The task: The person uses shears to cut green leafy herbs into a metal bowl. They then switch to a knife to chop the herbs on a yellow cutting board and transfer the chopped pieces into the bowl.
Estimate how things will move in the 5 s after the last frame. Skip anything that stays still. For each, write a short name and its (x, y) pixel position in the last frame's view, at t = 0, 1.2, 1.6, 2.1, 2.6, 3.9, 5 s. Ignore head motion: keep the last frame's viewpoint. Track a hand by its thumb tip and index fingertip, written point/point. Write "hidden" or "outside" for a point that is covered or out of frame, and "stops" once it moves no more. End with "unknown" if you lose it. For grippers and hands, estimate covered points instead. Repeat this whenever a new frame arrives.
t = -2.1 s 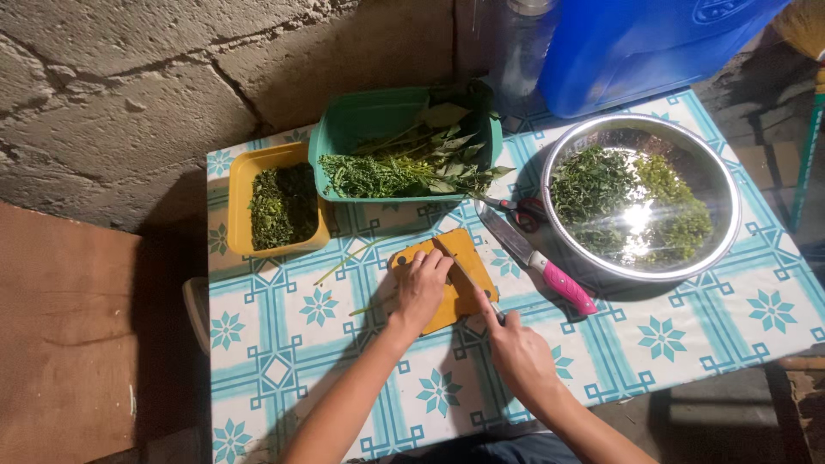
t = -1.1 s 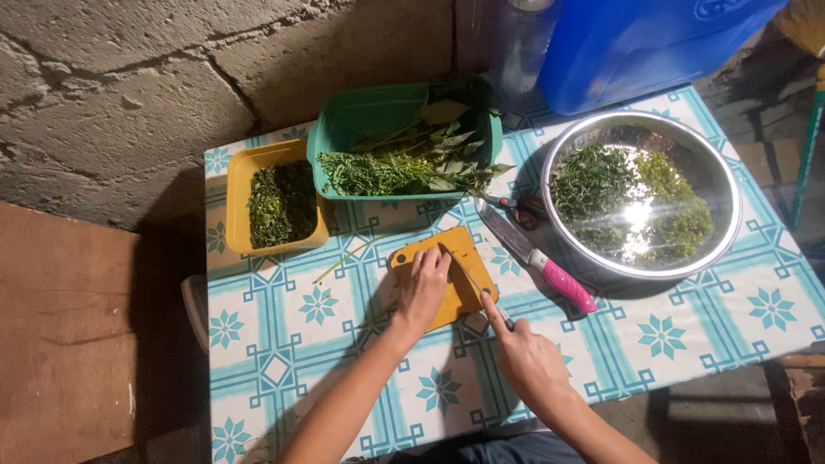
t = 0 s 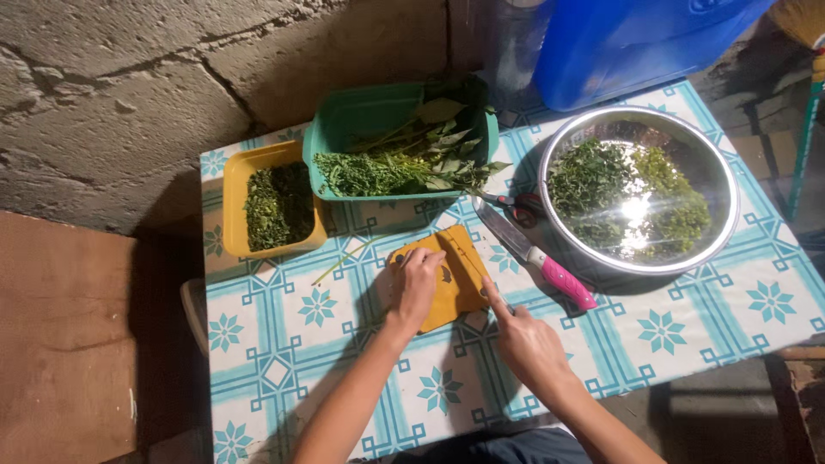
small kitchen knife: (477, 273) (466, 288) (472, 281) (470, 285) (470, 285) (464, 285) (462, 289)
right hand: (509, 332)/(491, 277) (498, 343)/(482, 291) (507, 340)/(488, 289) (506, 341)/(487, 288) (502, 342)/(480, 288) (497, 338)/(476, 287) (501, 349)/(479, 296)

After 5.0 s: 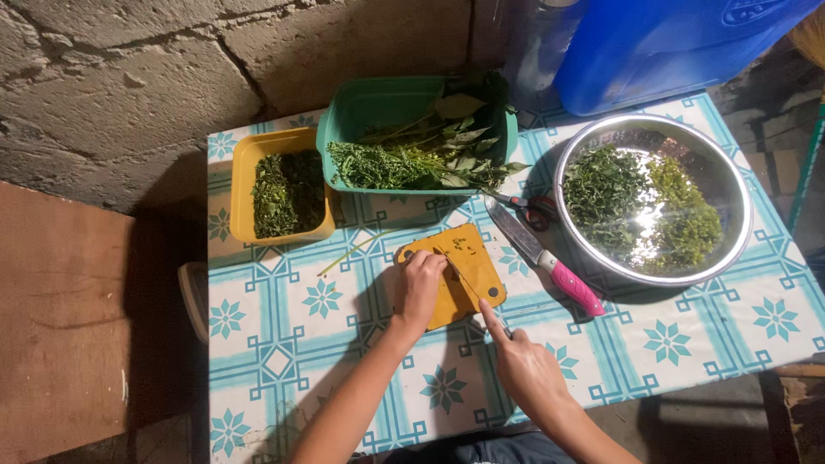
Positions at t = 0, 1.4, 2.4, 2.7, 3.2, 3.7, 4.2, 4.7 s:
right hand: (509, 354)/(490, 299) (503, 342)/(484, 289) (514, 347)/(493, 292) (503, 342)/(484, 289) (517, 337)/(493, 287) (521, 332)/(493, 281) (528, 338)/(494, 286) (532, 333)/(500, 285)

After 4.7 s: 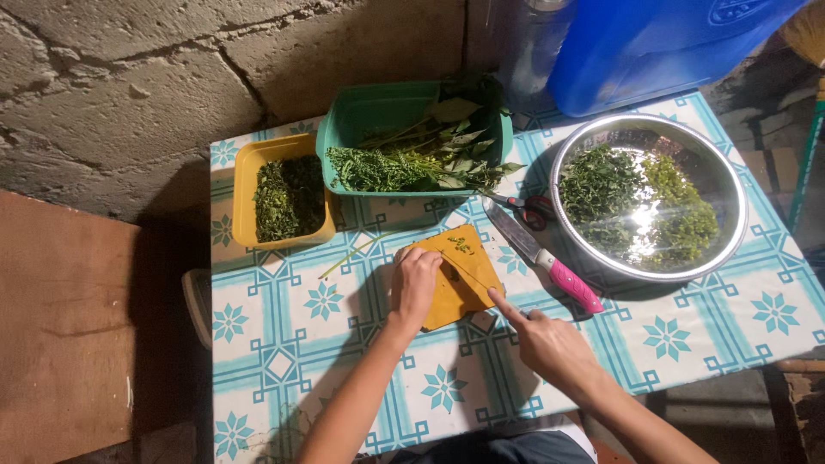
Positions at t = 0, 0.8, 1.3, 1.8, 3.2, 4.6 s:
right hand: (531, 334)/(497, 287) (513, 329)/(482, 280) (516, 319)/(489, 274) (520, 320)/(490, 271) (526, 338)/(494, 287) (516, 327)/(488, 282)

